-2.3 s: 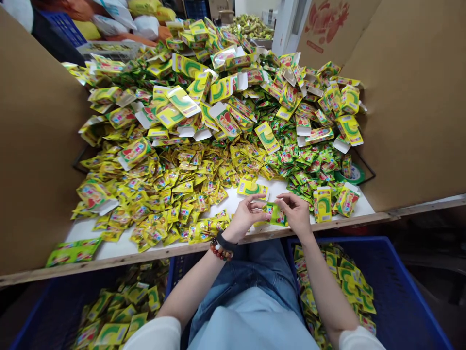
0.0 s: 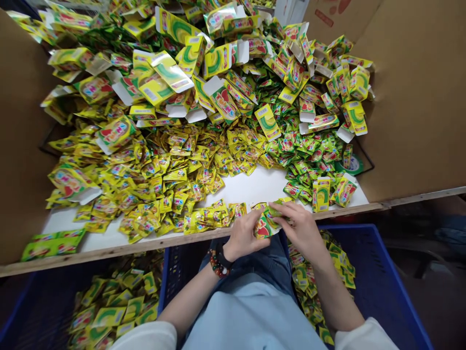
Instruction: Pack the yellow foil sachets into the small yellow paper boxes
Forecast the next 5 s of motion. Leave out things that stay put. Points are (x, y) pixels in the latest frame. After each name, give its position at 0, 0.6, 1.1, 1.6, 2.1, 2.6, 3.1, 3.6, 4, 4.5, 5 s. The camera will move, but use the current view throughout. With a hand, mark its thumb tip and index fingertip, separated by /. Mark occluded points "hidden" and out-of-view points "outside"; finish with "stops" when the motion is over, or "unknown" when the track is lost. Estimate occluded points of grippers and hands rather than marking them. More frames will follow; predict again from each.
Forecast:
small yellow paper box: (263, 225) (265, 228) (259, 223) (259, 221) (254, 221) hidden hidden hidden hidden hidden hidden
small yellow paper box: (321, 193) (321, 193) (321, 193) (321, 193) (321, 193) (321, 193) (321, 193) (321, 193) (321, 193) (316, 194) (259, 213)
bunch of foil sachets: hidden hidden hidden hidden hidden hidden (245, 205) (253, 190) (265, 200) (265, 218) (265, 206)
left hand: (265, 237)/(267, 209) (268, 236)/(269, 211) (265, 226)/(257, 205) (262, 225)/(257, 205) (259, 224)/(258, 208) (217, 213)/(221, 203) (240, 203)/(239, 197) (226, 197)/(229, 183) (261, 202)/(257, 200) (280, 217)/(281, 219) (271, 224)/(268, 193)
right hand: (275, 216)/(265, 205) (273, 220)/(261, 210) (264, 220)/(261, 209) (257, 220)/(253, 208) (254, 226)/(247, 211) (300, 201)/(294, 190) (252, 205)/(249, 203) (254, 191)/(251, 191) (271, 199)/(269, 194) (316, 197)/(317, 193) (268, 211)/(265, 206)

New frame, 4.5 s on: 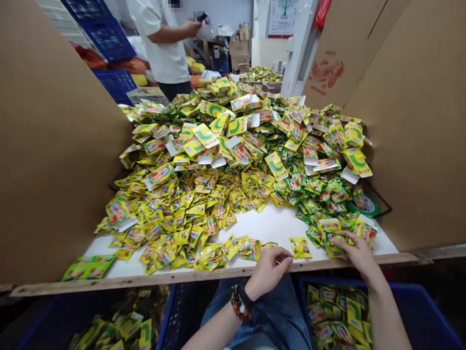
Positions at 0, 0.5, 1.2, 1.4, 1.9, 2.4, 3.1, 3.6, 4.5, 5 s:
small yellow paper box: (332, 236) (269, 252) (257, 253) (257, 254) (252, 258) (256, 257) (252, 255) hidden hidden hidden
bunch of foil sachets: (277, 259) (275, 244) (265, 246) (265, 240) hidden hidden hidden hidden hidden hidden
bunch of foil sachets: hidden hidden hidden hidden hidden hidden hidden hidden (256, 263) (273, 251)
left hand: (292, 260)/(294, 262) (281, 265)/(278, 232) (257, 259)/(257, 238) (260, 261)/(256, 241) (259, 261)/(250, 240) (261, 262)/(254, 240) (257, 260)/(249, 241) (237, 247)/(232, 238) (263, 271)/(265, 249) (257, 246)/(256, 218)
right hand: (332, 240)/(334, 236) (277, 250)/(275, 245) (268, 239)/(260, 235) (263, 240)/(260, 230) (262, 255)/(257, 241) (254, 255)/(251, 242) (251, 260)/(248, 237) (316, 263)/(315, 257) (259, 251)/(257, 256) (274, 250)/(272, 249)

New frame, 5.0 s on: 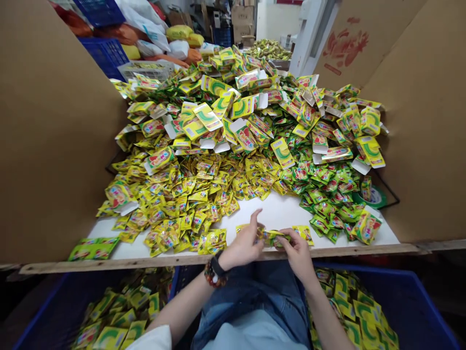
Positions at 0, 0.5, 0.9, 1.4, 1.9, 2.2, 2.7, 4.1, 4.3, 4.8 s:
small yellow paper box: hidden (229, 158) (250, 186) (267, 230) (259, 241) (267, 252) (268, 243) hidden hidden hidden
bunch of foil sachets: (277, 238) (286, 237) (295, 234) (277, 225) hidden hidden hidden hidden hidden hidden
bunch of foil sachets: hidden hidden hidden hidden hidden hidden hidden (270, 235) (267, 234) (294, 234)
left hand: (261, 232)/(259, 206) (238, 169)/(239, 167) (250, 193)/(255, 184) (267, 237)/(272, 210) (265, 243)/(255, 221) (274, 253)/(265, 236) (270, 248)/(263, 225) (259, 228)/(262, 229) (262, 231)/(265, 225) (215, 203)/(231, 196)
right hand: (277, 237)/(276, 236) (291, 235)/(290, 233) (299, 231)/(300, 229) (282, 218)/(276, 218) (262, 244)/(255, 237) (264, 240)/(262, 221) (263, 236)/(259, 224) (281, 226)/(278, 228) (270, 226)/(269, 226) (289, 230)/(289, 227)

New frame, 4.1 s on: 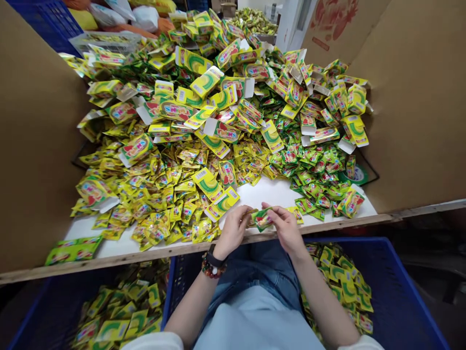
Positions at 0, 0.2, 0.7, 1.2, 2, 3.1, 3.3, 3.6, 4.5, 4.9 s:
small yellow paper box: (208, 184) (208, 184) (206, 180) (237, 198) (254, 231) (258, 229) (255, 229) (259, 231) hidden hidden
bunch of foil sachets: (261, 219) (258, 219) (285, 215) (286, 203) (261, 219) hidden hidden hidden hidden hidden
bunch of foil sachets: hidden hidden hidden hidden hidden hidden hidden hidden (293, 200) (261, 219)
left hand: (250, 213)/(254, 214) (254, 216)/(256, 210) (204, 192)/(220, 184) (243, 203)/(236, 180) (262, 239)/(256, 217) (261, 235)/(257, 214) (260, 234)/(254, 213) (267, 240)/(262, 217) (229, 198)/(227, 202) (250, 206)/(255, 205)
right hand: (272, 209)/(269, 211) (261, 210)/(260, 211) (279, 213)/(280, 209) (282, 200)/(283, 197) (260, 217)/(254, 208) (255, 228)/(250, 217) (254, 229)/(248, 216) (266, 239)/(257, 226) (296, 200)/(292, 196) (259, 218)/(256, 207)

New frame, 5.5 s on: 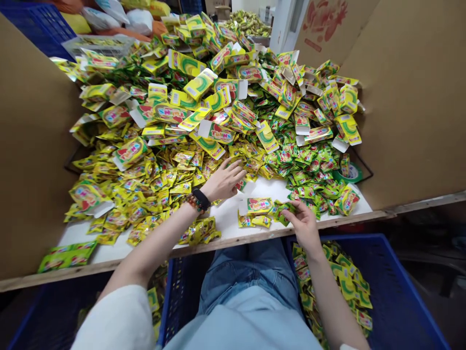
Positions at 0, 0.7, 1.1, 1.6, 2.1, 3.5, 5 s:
small yellow paper box: (239, 182) (263, 228) (260, 234) (258, 228) (256, 232) (260, 234) hidden
bunch of foil sachets: (283, 212) (270, 220) (268, 219) (266, 217) hidden hidden hidden
left hand: (236, 189)/(248, 178) (262, 240)/(263, 216) (270, 240)/(266, 220) (265, 234)/(258, 213) (266, 238)/(254, 218) (268, 244)/(262, 219) (256, 209)/(253, 211)
right hand: (284, 210)/(284, 204) (272, 221)/(259, 216) (267, 228)/(251, 204) (266, 226)/(251, 216) (264, 226)/(268, 202) (271, 244)/(264, 230) (276, 209)/(275, 205)

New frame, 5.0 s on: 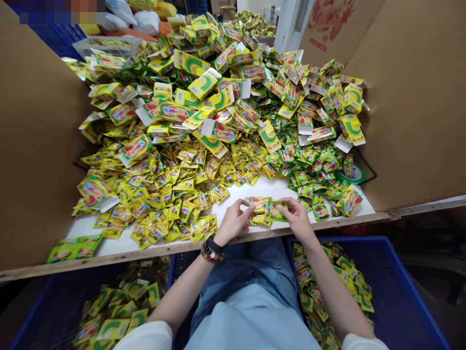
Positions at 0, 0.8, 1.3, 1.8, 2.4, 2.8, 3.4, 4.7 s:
small yellow paper box: (259, 204) (236, 202) (256, 223) (252, 227) (250, 227) (251, 226) (252, 231) hidden
bunch of foil sachets: (277, 210) (272, 217) (263, 216) hidden hidden hidden hidden hidden
left hand: (256, 207)/(254, 209) (247, 208)/(241, 199) (256, 231)/(254, 206) (259, 234)/(251, 211) (258, 233)/(249, 212) (257, 233)/(252, 213) (260, 240)/(255, 216) (239, 182)/(242, 174)
right hand: (277, 207)/(276, 204) (277, 215)/(274, 212) (269, 212)/(259, 212) (259, 217)/(251, 209) (250, 229)/(245, 217) (252, 222)/(247, 212) (261, 238)/(250, 225) (273, 206)/(273, 202)

